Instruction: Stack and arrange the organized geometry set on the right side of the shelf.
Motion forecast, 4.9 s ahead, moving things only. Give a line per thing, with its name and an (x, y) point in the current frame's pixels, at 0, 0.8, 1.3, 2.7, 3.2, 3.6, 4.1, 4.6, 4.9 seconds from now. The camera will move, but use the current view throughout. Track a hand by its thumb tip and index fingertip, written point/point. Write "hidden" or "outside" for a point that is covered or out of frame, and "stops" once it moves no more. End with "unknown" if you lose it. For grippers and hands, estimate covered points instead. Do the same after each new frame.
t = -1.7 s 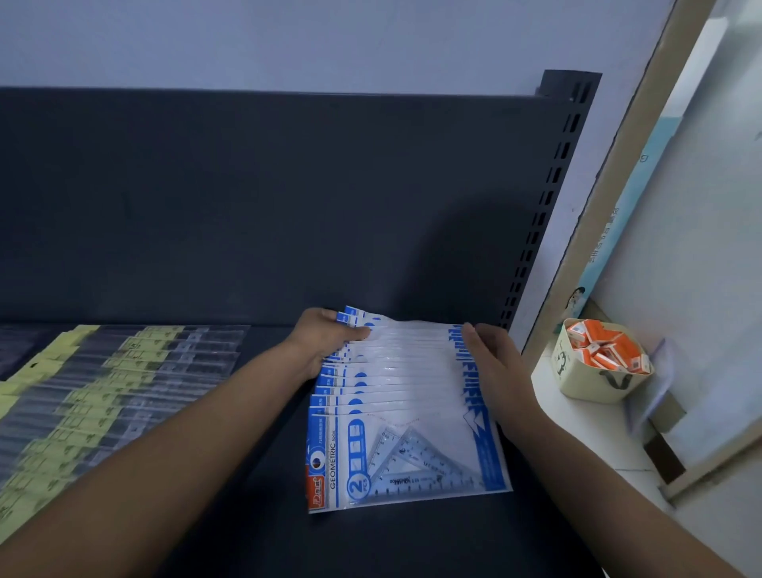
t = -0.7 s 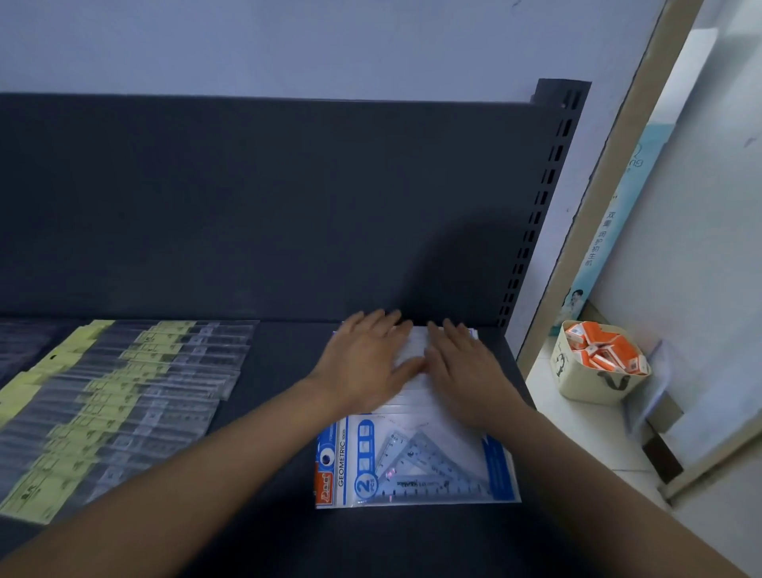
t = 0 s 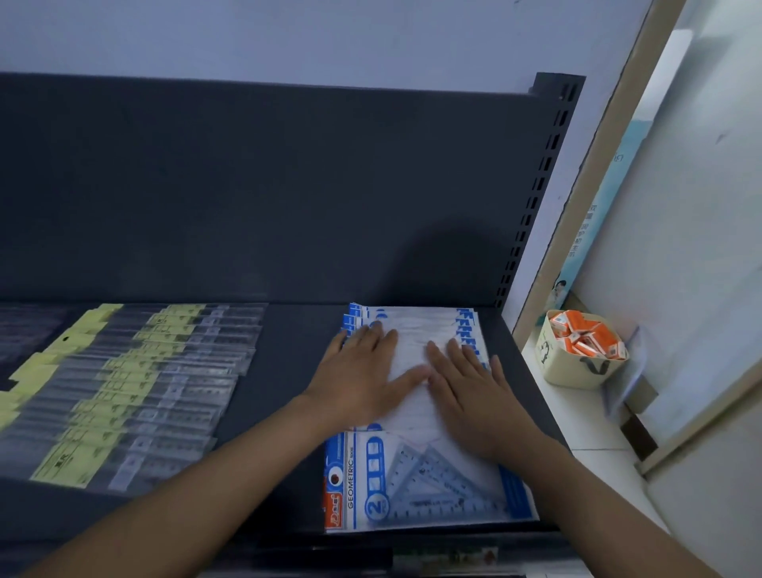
left hand: (426, 368)/(394, 324) (366, 307)/(357, 306) (380, 302)/(359, 286) (382, 348)/(366, 326) (355, 301)/(375, 321) (363, 356)/(347, 344) (380, 411)/(378, 386) (359, 432)/(351, 418) (348, 421)/(341, 397)
right hand: (432, 371)/(431, 336) (449, 311)/(461, 313) (453, 301)/(462, 280) (472, 353)/(466, 359) (503, 320)/(468, 345) (504, 371)/(486, 356) (467, 419)/(447, 384) (419, 477)/(410, 430) (417, 485)/(419, 460)

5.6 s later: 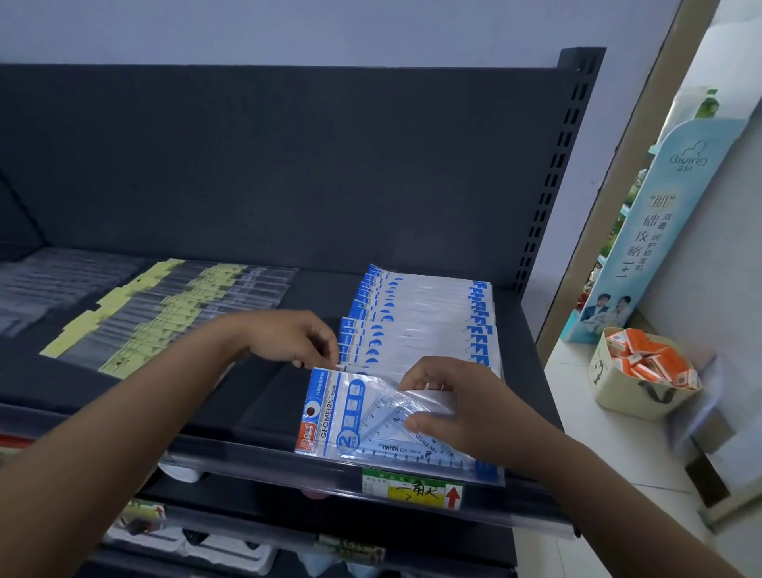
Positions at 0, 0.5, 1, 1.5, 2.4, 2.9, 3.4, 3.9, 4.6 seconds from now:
stack of blue-and-white geometry set packs: (414, 365) (411, 367) (414, 369) (412, 375) (409, 368) (412, 368) (424, 373) (423, 338) (423, 338)
bunch of clear rulers with yellow labels: (174, 317) (174, 317) (174, 317) (174, 317) (174, 317) (174, 317) (174, 317) (160, 316) (200, 295)
left hand: (333, 372)/(333, 375) (351, 350)/(349, 342) (374, 298)/(342, 282) (385, 292)/(373, 283) (369, 418)/(390, 316) (378, 411)/(389, 304) (347, 331)/(342, 304) (83, 373)/(173, 286) (133, 313)/(206, 253)
right hand: (397, 422)/(402, 402) (446, 354)/(469, 327) (482, 299)/(504, 295) (470, 284)/(472, 289) (412, 410)/(427, 316) (417, 398)/(445, 301) (358, 334)/(393, 279) (156, 387)/(217, 286) (196, 322)/(250, 263)

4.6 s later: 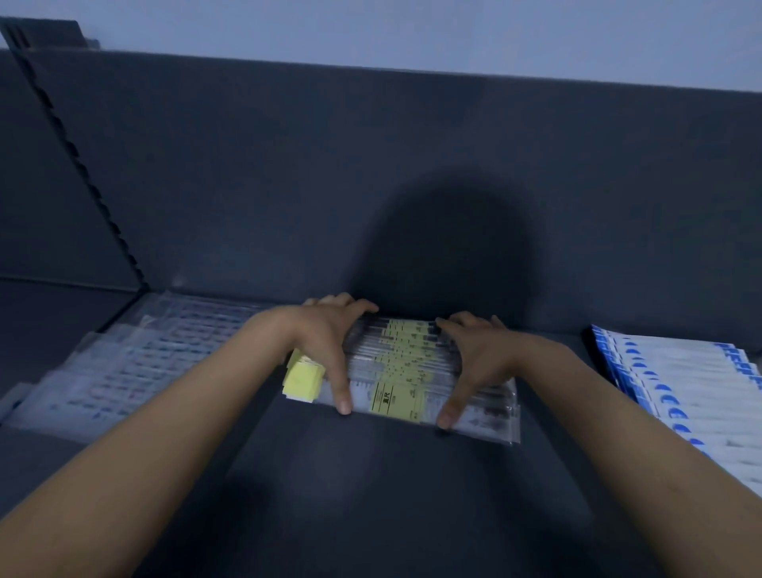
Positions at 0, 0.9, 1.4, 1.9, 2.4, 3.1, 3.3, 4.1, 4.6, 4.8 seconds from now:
bunch of clear rulers with yellow labels: (402, 372) (408, 357) (421, 346) (415, 344) (415, 343) (439, 291) (433, 288) (392, 305) (418, 362) (419, 348)
left hand: (348, 412)/(379, 307) (349, 373)/(346, 339) (383, 352)/(372, 318) (364, 296)/(360, 311) (362, 356)/(356, 319) (482, 308)/(469, 289) (480, 293)/(450, 292) (414, 290)/(394, 276) (402, 384)/(386, 348) (412, 368)/(386, 341)
right hand: (440, 425)/(432, 318) (475, 397)/(472, 362) (489, 365)/(484, 328) (483, 323)/(474, 323) (448, 373)/(472, 349) (376, 342)/(396, 303) (382, 351)/(385, 342) (418, 381)/(410, 356) (462, 405)/(443, 384) (479, 374)/(467, 343)

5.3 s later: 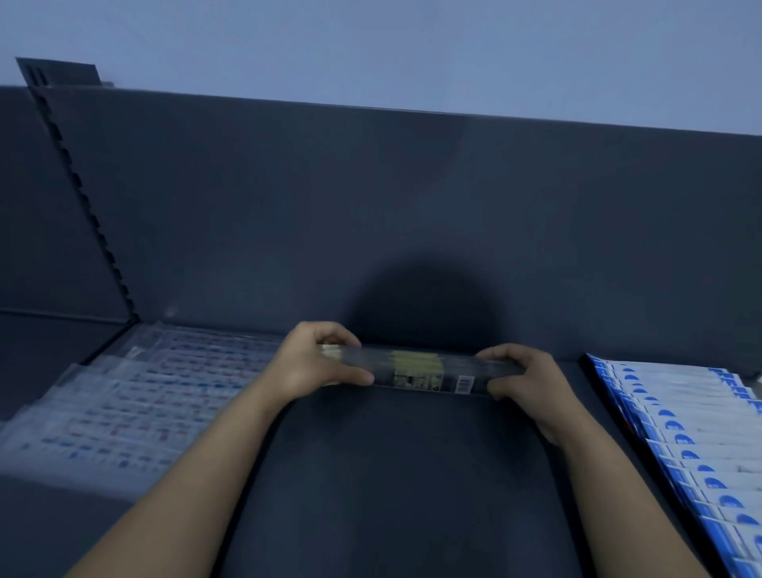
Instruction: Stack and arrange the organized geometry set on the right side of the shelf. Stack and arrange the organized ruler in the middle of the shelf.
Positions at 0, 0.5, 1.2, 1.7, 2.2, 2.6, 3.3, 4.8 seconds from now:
bunch of clear rulers with yellow labels: (417, 371) (417, 369) (423, 366) (417, 370) (413, 387) (414, 392) (411, 400) (413, 428)
left hand: (375, 384)/(359, 356) (387, 387)/(371, 356) (376, 379)/(371, 352) (375, 379)/(375, 351) (405, 388)/(402, 348) (408, 405)/(408, 353) (410, 423)/(407, 364) (424, 464)/(407, 416)
right hand: (490, 393)/(476, 362) (485, 385)/(474, 356) (495, 388)/(478, 363) (459, 397)/(479, 364) (436, 380)/(446, 353) (423, 398)/(438, 350) (413, 431)/(431, 371) (446, 401)/(453, 391)

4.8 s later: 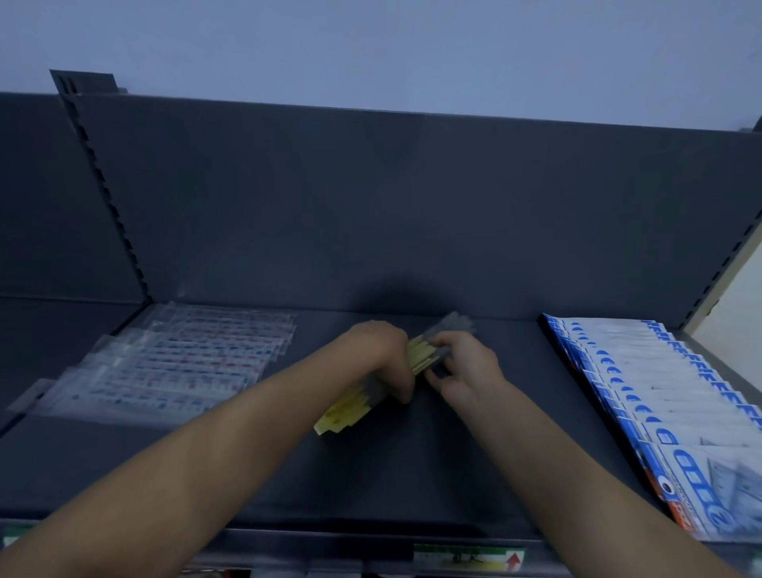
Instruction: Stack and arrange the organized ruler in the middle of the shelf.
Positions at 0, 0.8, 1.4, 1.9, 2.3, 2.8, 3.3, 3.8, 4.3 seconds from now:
bunch of clear rulers with yellow labels: (399, 371) (443, 349) (395, 327) (392, 331) (391, 326) (395, 325) (398, 300) (406, 282) (383, 318)
left hand: (409, 399)/(393, 363) (403, 307)/(376, 265) (348, 352)/(345, 326) (352, 352)/(346, 320) (348, 345)/(342, 301) (353, 337)/(350, 304) (366, 342)/(370, 319) (356, 311)/(348, 232) (368, 325)/(376, 298)
right hand: (424, 348)/(430, 339) (413, 322)/(416, 306) (422, 350)/(426, 318) (431, 342)/(440, 322) (426, 336)/(439, 312) (438, 325)/(452, 305) (444, 274)/(431, 277) (377, 296)/(392, 300) (386, 346)/(386, 324)

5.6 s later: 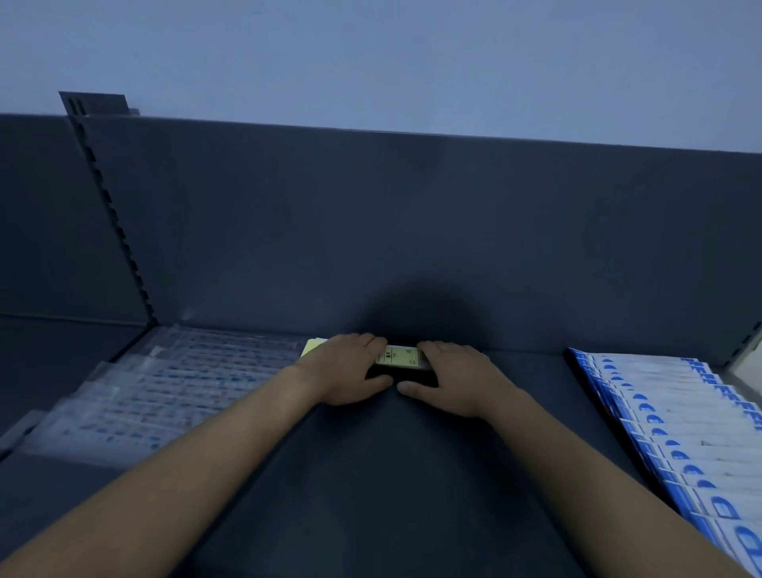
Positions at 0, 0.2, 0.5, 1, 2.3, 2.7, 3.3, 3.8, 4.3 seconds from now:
bunch of clear rulers with yellow labels: (400, 359) (398, 370) (394, 387) (400, 377) (400, 400) stops
left hand: (392, 374)/(387, 337) (399, 399)/(388, 341) (396, 412)/(382, 351) (400, 371)/(381, 337) (385, 375)/(373, 344) (378, 350)/(370, 337) (380, 353)/(372, 349) (396, 377)/(384, 352) (373, 451)/(396, 361)
right hand: (398, 383)/(415, 344) (394, 405)/(416, 348) (392, 430)/(419, 356) (398, 387)/(430, 343) (458, 370)/(471, 354) (464, 360)/(468, 342) (460, 358)/(462, 356) (432, 370)/(442, 349) (427, 389)/(429, 344)

